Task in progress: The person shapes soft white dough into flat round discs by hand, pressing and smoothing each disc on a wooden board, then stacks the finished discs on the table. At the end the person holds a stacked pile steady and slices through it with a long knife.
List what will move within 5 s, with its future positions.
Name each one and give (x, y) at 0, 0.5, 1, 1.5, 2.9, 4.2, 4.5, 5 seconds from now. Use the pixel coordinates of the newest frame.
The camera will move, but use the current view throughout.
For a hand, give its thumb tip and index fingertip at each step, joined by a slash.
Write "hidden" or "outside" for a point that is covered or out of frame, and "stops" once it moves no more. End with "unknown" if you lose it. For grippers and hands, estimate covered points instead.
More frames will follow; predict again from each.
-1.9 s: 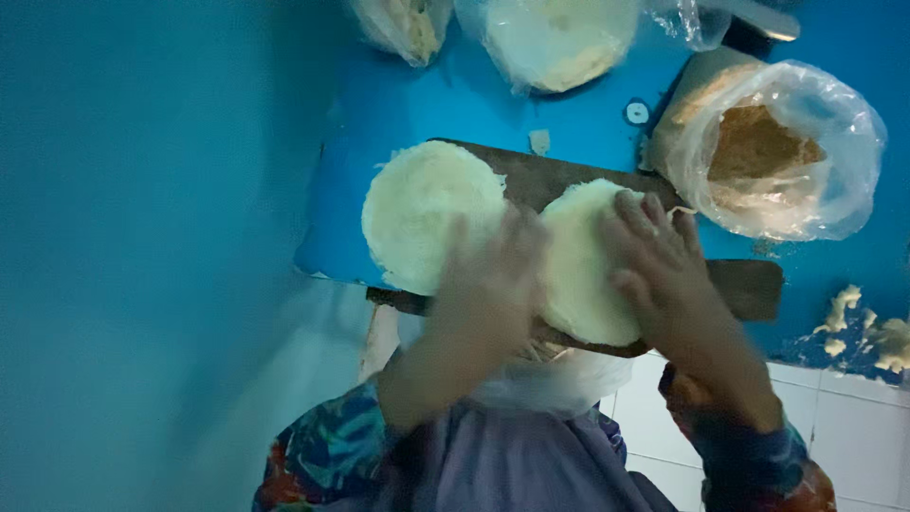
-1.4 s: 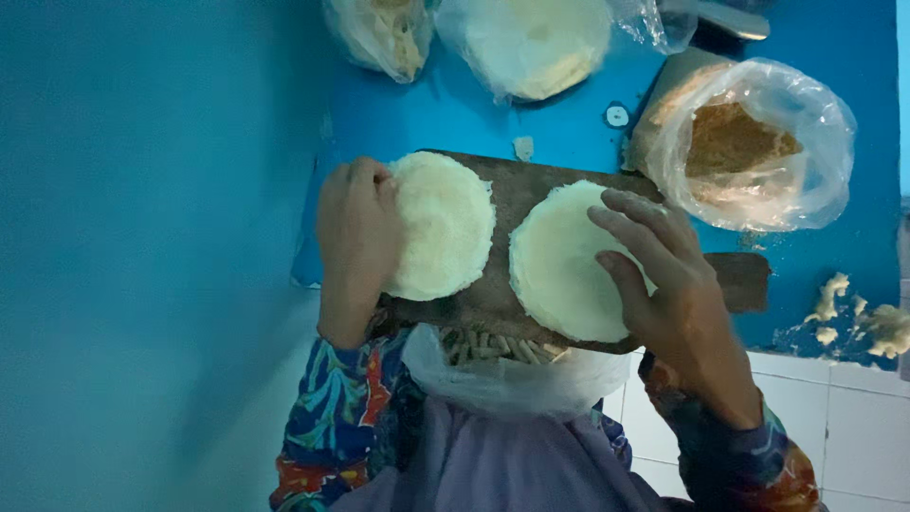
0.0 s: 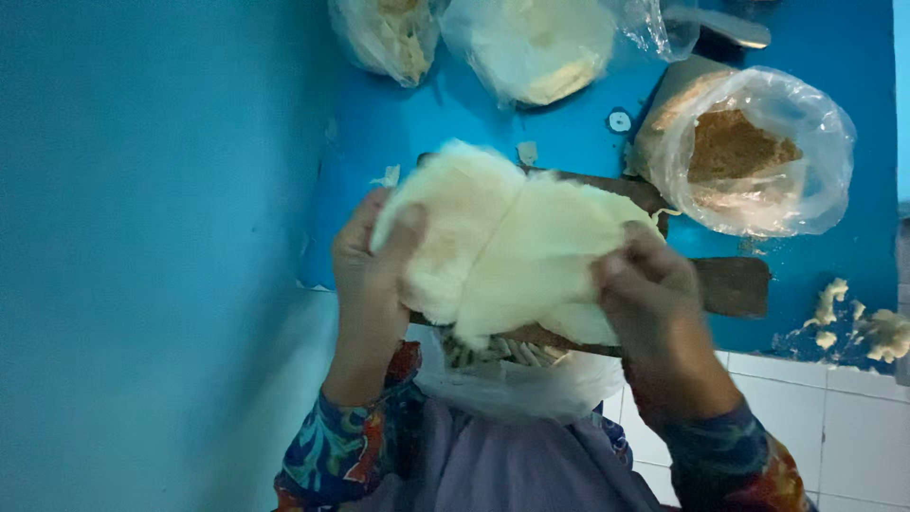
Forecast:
stack of thin round dough wrappers: (444, 230) (416, 214) (436, 216) (462, 218) (429, 217) (534, 242) (520, 213) (424, 194)
thin round dough wrapper: (555, 256) (694, 250) (601, 257) (619, 264) (591, 256) stops
thin round dough wrapper: hidden hidden hidden hidden hidden (577, 242) (500, 286) (543, 399)
left hand: (414, 211)/(421, 202) (419, 197)/(399, 176) (451, 204)/(421, 169) (580, 255)/(575, 249) (371, 197)/(364, 193) (494, 257)/(516, 229) (449, 234)/(492, 219) (380, 192)/(387, 165)
right hand: (610, 261)/(606, 251) (739, 243)/(724, 216) (650, 249)/(643, 217) (681, 249)/(671, 219) (560, 304)/(556, 242) (617, 218)/(598, 199) (515, 331)/(495, 311) (547, 360)/(555, 354)

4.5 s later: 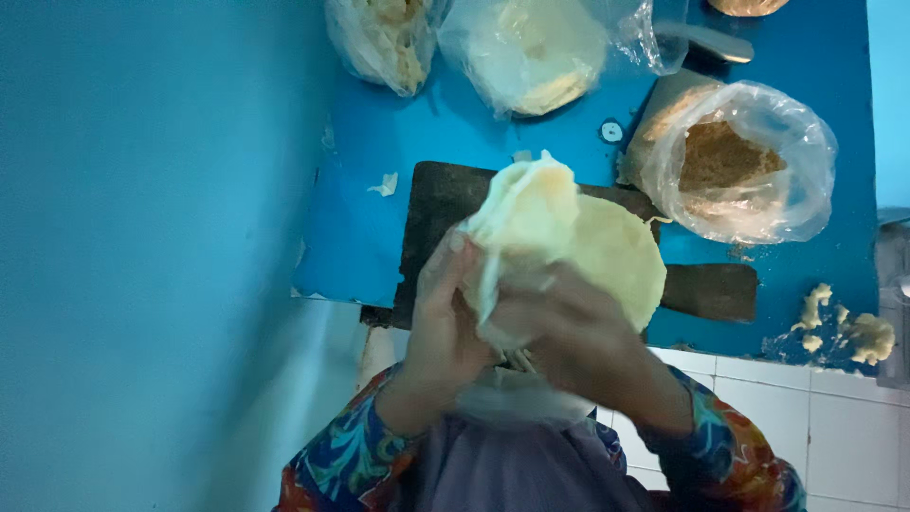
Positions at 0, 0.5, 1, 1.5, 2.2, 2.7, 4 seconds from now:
stack of thin round dough wrappers: (523, 220) (427, 201) (407, 212) stops
thin round dough wrapper: (505, 292) (548, 404) (592, 317) (609, 289) (612, 279) (608, 277) (580, 255)
left hand: (456, 241)/(496, 226) (386, 199)/(391, 173) (560, 285)/(558, 260) (560, 255)/(553, 252) (554, 238)/(555, 225) (542, 231)/(536, 225) (544, 300)/(564, 276)
right hand: (519, 337)/(500, 317) (552, 364)/(561, 358) (641, 251)/(628, 250) (659, 259)/(659, 258) (659, 257)/(656, 244) (650, 246)/(650, 234) (603, 294)/(588, 241)

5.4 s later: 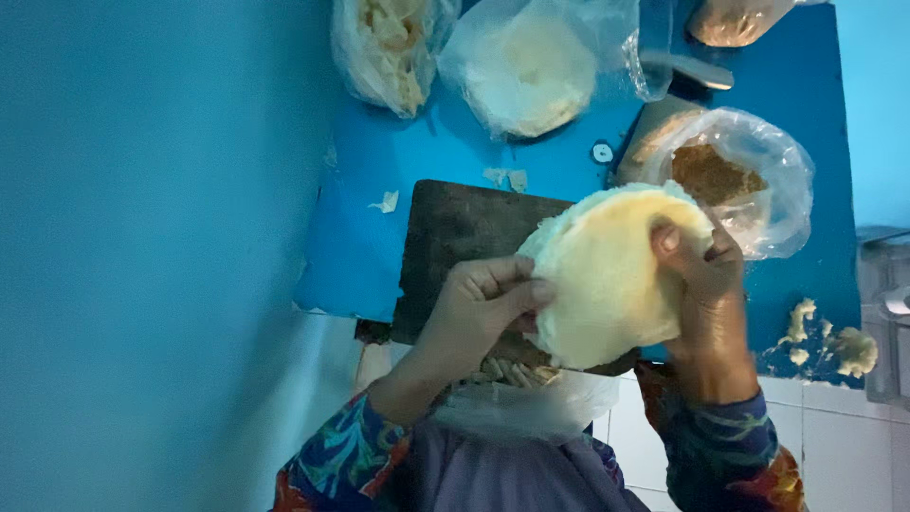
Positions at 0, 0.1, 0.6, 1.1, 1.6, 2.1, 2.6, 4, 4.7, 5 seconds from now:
stack of thin round dough wrappers: (614, 270) (609, 265) (519, 229) (518, 229) (531, 229) (532, 226) (531, 225) (523, 252) (472, 256) (440, 246)
thin round dough wrapper: hidden hidden hidden hidden hidden hidden hidden (572, 263) (604, 266) (637, 262)
left hand: (557, 279)/(572, 276) (538, 282)/(562, 281) (534, 281)/(538, 238) (539, 284)/(534, 239) (566, 291)/(558, 239) (549, 278)/(547, 231) (546, 275)/(536, 220) (519, 244)/(520, 235) (417, 249)/(429, 228) (367, 254)/(381, 226)
right hand: (662, 233)/(658, 202) (646, 223)/(645, 196) (563, 282)/(564, 263) (554, 297)/(567, 276) (583, 282)/(576, 272) (584, 285)/(576, 273) (572, 317)/(571, 275) (561, 253)/(566, 238) (648, 246)/(620, 227) (724, 249)/(688, 239)

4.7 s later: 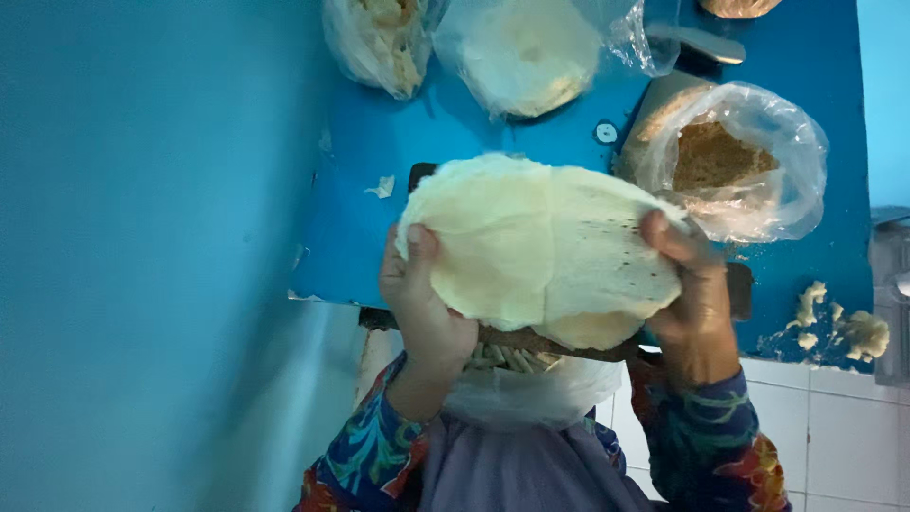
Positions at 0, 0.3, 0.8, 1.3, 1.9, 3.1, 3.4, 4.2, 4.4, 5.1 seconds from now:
stack of thin round dough wrappers: (476, 238) (443, 228) (413, 220) (414, 219) (448, 205) (429, 202) (458, 194) (560, 201) (555, 210) (531, 224)
thin round dough wrapper: (614, 245) (647, 240) (588, 259) (581, 260) (581, 270) stops
left hand: (419, 231)/(432, 209) (368, 237)/(382, 208) (379, 215)/(379, 195) (389, 219)/(389, 204) (399, 217)/(411, 191) (380, 213)/(400, 178) (413, 210)/(437, 172) (554, 250)/(552, 213) (551, 254)/(555, 229) (540, 256)/(521, 219)
right hand: (658, 224)/(629, 205) (737, 227)/(699, 217) (590, 304)/(572, 274) (596, 335)/(576, 309) (637, 228)/(644, 219) (532, 327)/(523, 266) (540, 321)/(526, 265) (563, 261)/(581, 236) (568, 272)/(579, 246) (593, 247)/(592, 231)

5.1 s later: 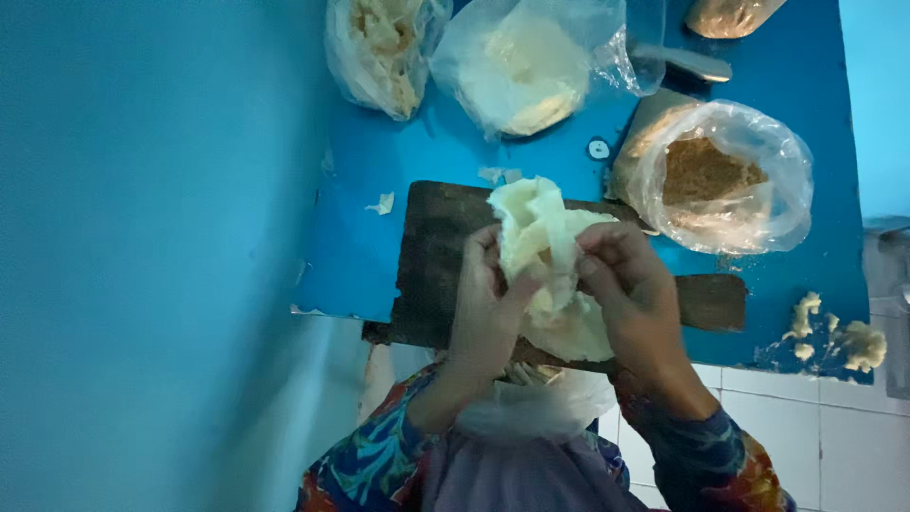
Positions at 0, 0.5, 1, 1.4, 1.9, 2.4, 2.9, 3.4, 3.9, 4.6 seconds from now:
stack of thin round dough wrappers: (526, 239) (544, 244) (468, 227) (370, 221) (384, 234) (467, 239) (518, 229) (523, 227) (471, 241) (415, 247)
thin round dough wrapper: (560, 242) (586, 241) (649, 239) (612, 224) (574, 279) (562, 285) stops
thin round dough wrapper: hidden hidden hidden hidden hidden hidden hidden (538, 229) (537, 235) (676, 220)
left hand: (534, 270)/(516, 235) (539, 273)/(542, 254) (421, 248)/(417, 222) (316, 243)/(320, 203) (338, 240)/(352, 216) (437, 251)/(447, 224) (525, 273)/(503, 212) (504, 264)/(500, 218) (455, 248)/(474, 228) (378, 251)/(385, 222)
right hand: (586, 261)/(585, 246) (571, 272)/(588, 243) (702, 212)/(677, 209) (620, 279)/(603, 256) (588, 347)/(564, 312) (560, 312)/(564, 278) (547, 284)/(535, 276) (562, 255)/(569, 240) (614, 217)/(621, 212) (779, 218)/(783, 223)

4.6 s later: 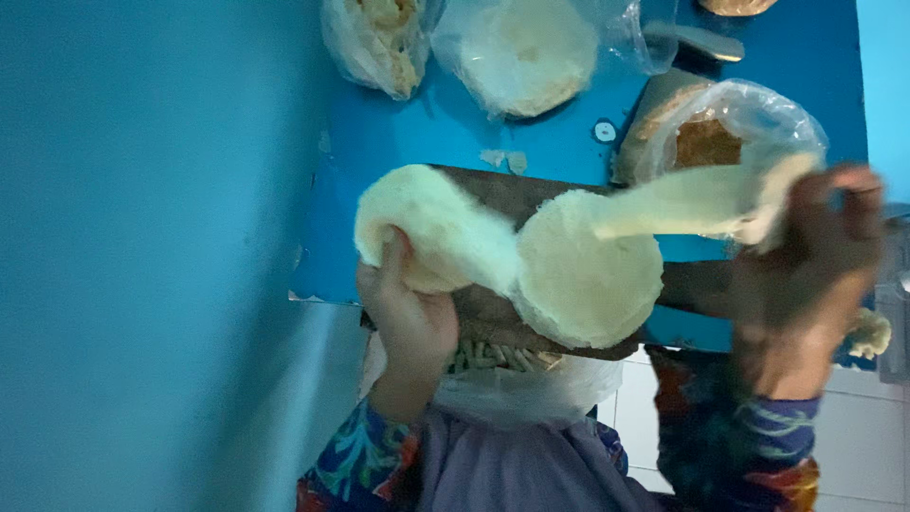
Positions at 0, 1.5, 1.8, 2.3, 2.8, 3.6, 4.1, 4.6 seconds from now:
stack of thin round dough wrappers: (429, 230) (443, 220) (443, 220) (448, 221) (546, 220) (559, 230) (559, 230) (549, 252)
thin round dough wrapper: (704, 202) (599, 261) stops
left hand: (394, 235)/(400, 206) (535, 320)/(543, 311) (478, 286)/(494, 263) (414, 196)/(399, 184) (526, 265)/(534, 231) (538, 259)/(541, 256) (542, 275)/(541, 263) (521, 266)/(522, 251)
right hand: (807, 201)/(811, 205) (621, 341)/(607, 320) (598, 341)/(582, 291) (546, 320)/(528, 262) (549, 287)/(553, 266) (544, 293)/(548, 246) (557, 297)/(562, 257) (591, 269)/(588, 260)

